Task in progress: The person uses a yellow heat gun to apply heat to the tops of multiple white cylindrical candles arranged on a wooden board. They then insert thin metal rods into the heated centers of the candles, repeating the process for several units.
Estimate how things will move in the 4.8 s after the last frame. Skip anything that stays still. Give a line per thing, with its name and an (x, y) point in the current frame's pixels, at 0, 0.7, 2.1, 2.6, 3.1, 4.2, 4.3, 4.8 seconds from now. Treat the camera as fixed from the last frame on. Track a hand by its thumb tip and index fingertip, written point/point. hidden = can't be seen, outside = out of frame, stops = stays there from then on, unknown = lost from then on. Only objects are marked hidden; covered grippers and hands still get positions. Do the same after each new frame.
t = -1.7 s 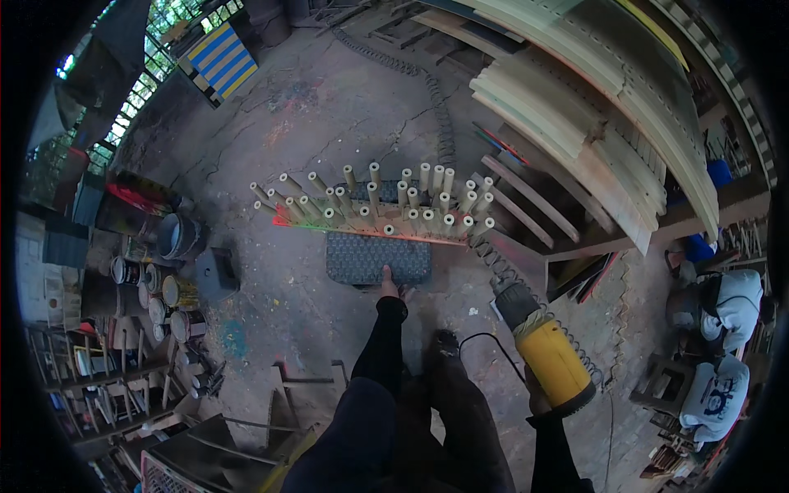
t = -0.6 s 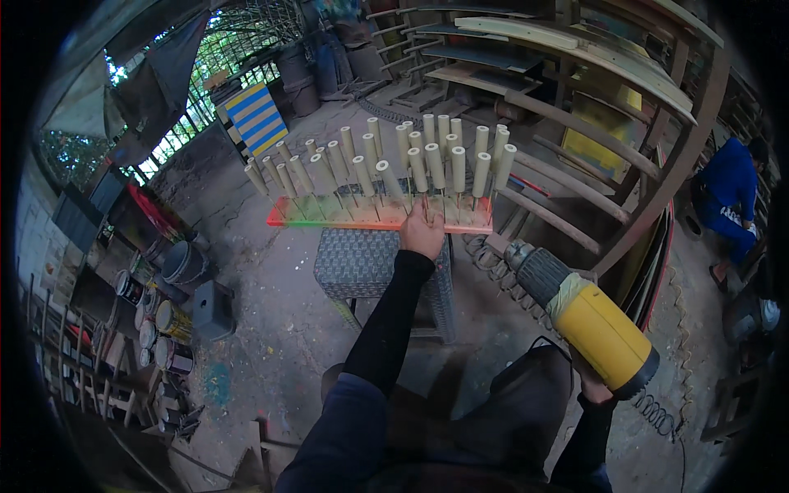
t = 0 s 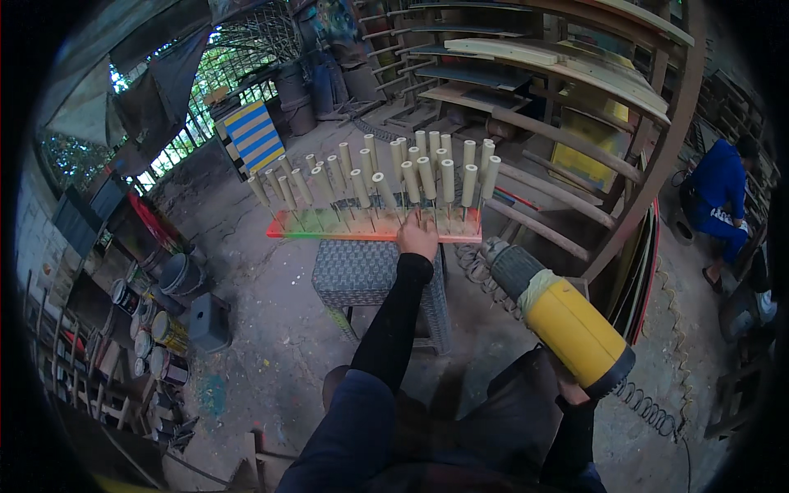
yellow heat gun: (572, 328) (587, 157) (620, 94) (457, 61) (310, 90) (238, 122) (230, 123) (242, 113)
left hand: (430, 219)/(417, 208) (432, 223)/(422, 214) (420, 239)/(412, 229) (328, 257)/(316, 256) (346, 261)/(326, 253) stops
right hand: (553, 352)/(569, 328) (600, 220)/(603, 188) (646, 135)/(643, 108) (496, 107)/(490, 62) (335, 125)/(340, 93) (265, 144)/(274, 112) (257, 141)/(266, 108) (270, 136)/(276, 98)

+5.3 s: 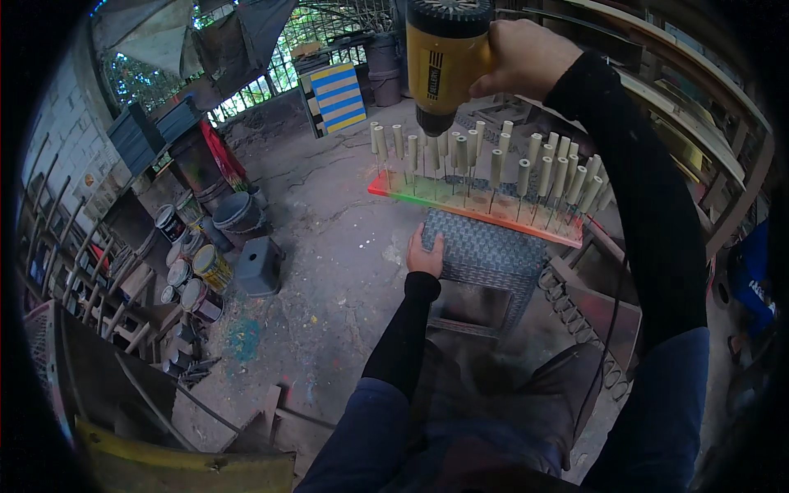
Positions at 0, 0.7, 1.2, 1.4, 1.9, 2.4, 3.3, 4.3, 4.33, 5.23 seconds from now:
yellow heat gun: (446, 57) (512, 58) (575, 65) (615, 72) (652, 95) (663, 105) (732, 174) (766, 193) (767, 197) (767, 241)
gray woven plastic stool: (483, 244) (483, 244) (483, 244) (483, 244) (483, 244) (483, 244) (488, 252) (500, 261) stops
painted wooden board with white candles: (476, 206) (476, 206) (476, 206) (476, 206) (476, 206) (476, 206) (481, 210) (500, 218) (502, 220) (516, 222)
left hand: (439, 236)/(421, 224) (438, 237)/(420, 225) (436, 237)/(420, 226) (434, 238)/(417, 226) (432, 236)/(416, 226) (434, 237)/(416, 227) (466, 252)/(466, 256) (493, 270)/(490, 273) (495, 272)/(492, 275) (496, 291)/(491, 290)
right hand: (479, 92)/(478, 53) (544, 87)/(540, 50) (602, 103)/(603, 61) (633, 109)/(639, 72) (662, 127)/(669, 98) (674, 142)/(683, 107) (729, 221)/(738, 190) (765, 238)/(769, 220) (766, 241)/(769, 225) (770, 267)/(770, 267)

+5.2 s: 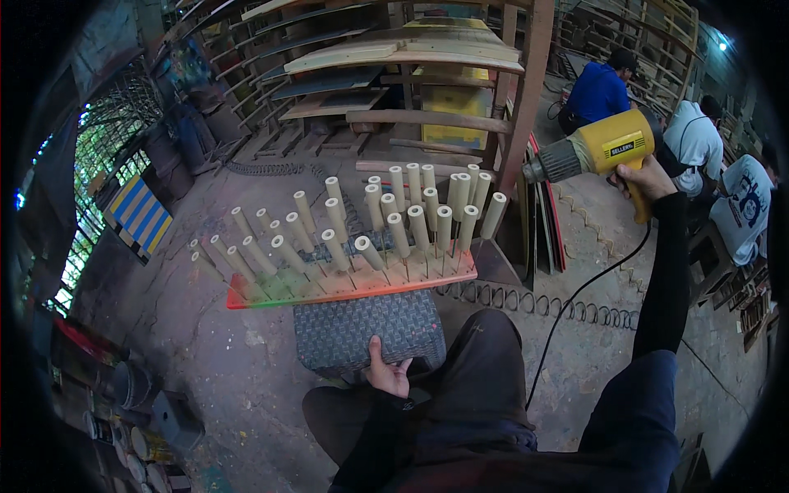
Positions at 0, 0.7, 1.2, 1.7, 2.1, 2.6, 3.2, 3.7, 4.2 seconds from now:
yellow heat gun: (604, 145) (570, 83) (592, 87) (638, 119) (629, 117) (661, 186) (630, 197) (648, 192) (570, 136)
left hand: (376, 341)/(372, 336) (315, 369)/(314, 366) (383, 142)/(378, 136) (426, 161)/(418, 155) (431, 160)/(432, 153) (404, 146)/(404, 138) (400, 184)/(393, 179) (404, 173)/(397, 168) (360, 158)/(355, 154)
right hand: (618, 167)/(617, 162) (586, 107)/(584, 93) (612, 121)/(612, 90) (651, 164)/(657, 127) (642, 168)/(643, 127) (680, 234)/(687, 213) (669, 235)/(678, 213) (681, 244)/(691, 223) (603, 194)/(617, 157)

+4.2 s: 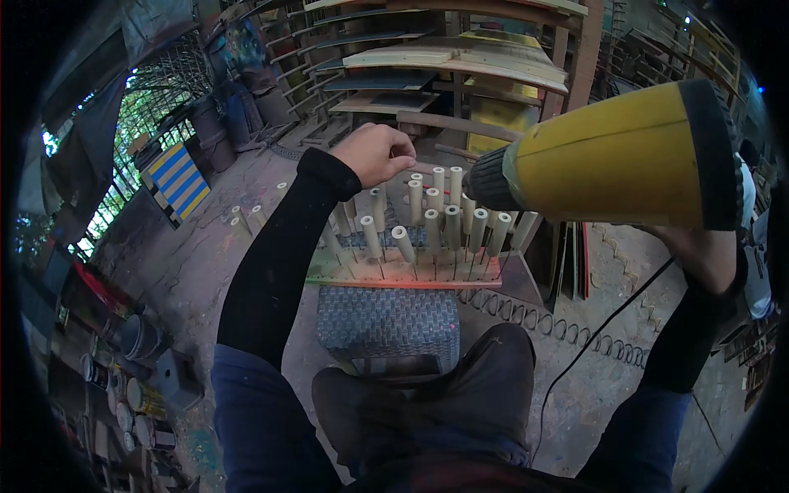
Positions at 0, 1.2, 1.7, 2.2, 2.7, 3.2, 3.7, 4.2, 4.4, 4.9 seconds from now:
yellow heat gun: (610, 160) (622, 135) (661, 139) (678, 289) (645, 348) (626, 380) (644, 369) (660, 312) (650, 289) (627, 251)
left hand: (411, 161)/(406, 157) (418, 183)/(414, 179) (413, 156)/(411, 150) (369, 324)/(359, 332) (381, 319)/(374, 330) (389, 319)/(380, 326) (391, 319)/(384, 329) (393, 318)/(382, 327) (391, 317)/(380, 328) (380, 317)/(371, 326)
right hand: (637, 219)/(652, 185) (642, 193)/(648, 139) (681, 190)/(685, 133) (667, 323)/(684, 300) (625, 370)/(645, 352) (656, 388)/(673, 372) (666, 412)/(680, 395) (644, 344)/(655, 329) (641, 318)/(648, 305) (621, 277)/(625, 266)

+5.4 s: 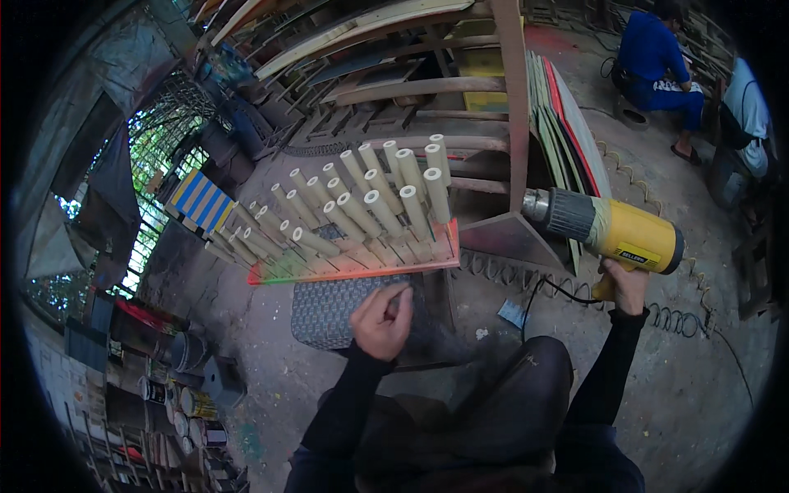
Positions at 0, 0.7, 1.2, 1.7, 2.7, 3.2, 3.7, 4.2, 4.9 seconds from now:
yellow heat gun: (621, 234) (650, 274) (650, 291) (646, 318) (631, 337) (628, 337) (613, 336) (587, 346) (534, 333)
left hand: (406, 293)/(402, 287) (458, 242)/(455, 239) (463, 242)/(458, 242) (461, 243)/(459, 240) (462, 244)/(458, 247) (462, 242)/(456, 249) (464, 246)/(455, 245) (458, 257)/(446, 246) (331, 299)/(326, 297)
right hand: (605, 261)/(610, 253) (626, 301)/(634, 286) (625, 316)/(630, 304) (617, 330)/(644, 313) (609, 353)/(634, 339) (601, 352)/(627, 336) (584, 355)/(608, 339) (569, 352)/(583, 348) (530, 348)/(548, 321)

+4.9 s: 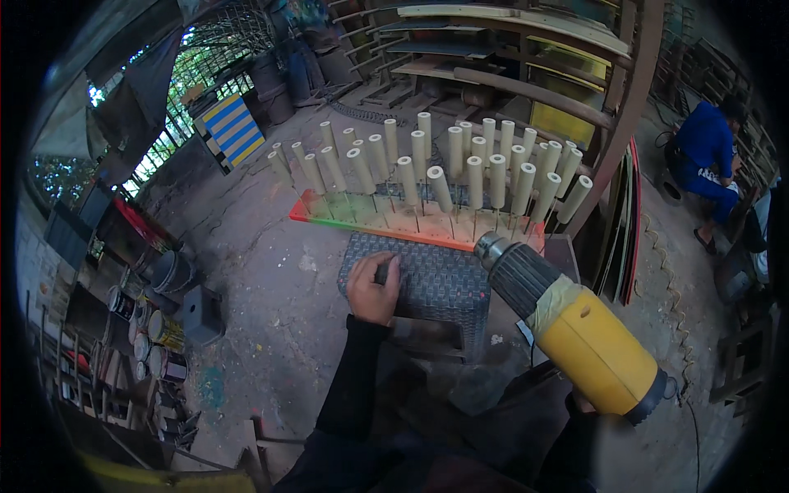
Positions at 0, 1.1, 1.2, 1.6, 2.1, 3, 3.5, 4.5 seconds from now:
yellow heat gun: (582, 340) (424, 274) (406, 267) (319, 270) (278, 271) (369, 282) (445, 294) (546, 310)
left hand: (394, 262)/(389, 258) (374, 278)/(372, 270) (374, 277)/(372, 269) (381, 272)/(375, 258) (379, 276)/(372, 262) (377, 281)/(375, 268) (366, 284)/(367, 275) (355, 284)/(358, 276)
right hand: (573, 354)/(598, 331) (431, 331)/(429, 309) (420, 329)/(419, 302) (336, 304)/(341, 257) (314, 298)/(297, 245) (380, 315)/(397, 267) (444, 332)/(464, 292) (535, 353)/(550, 330)

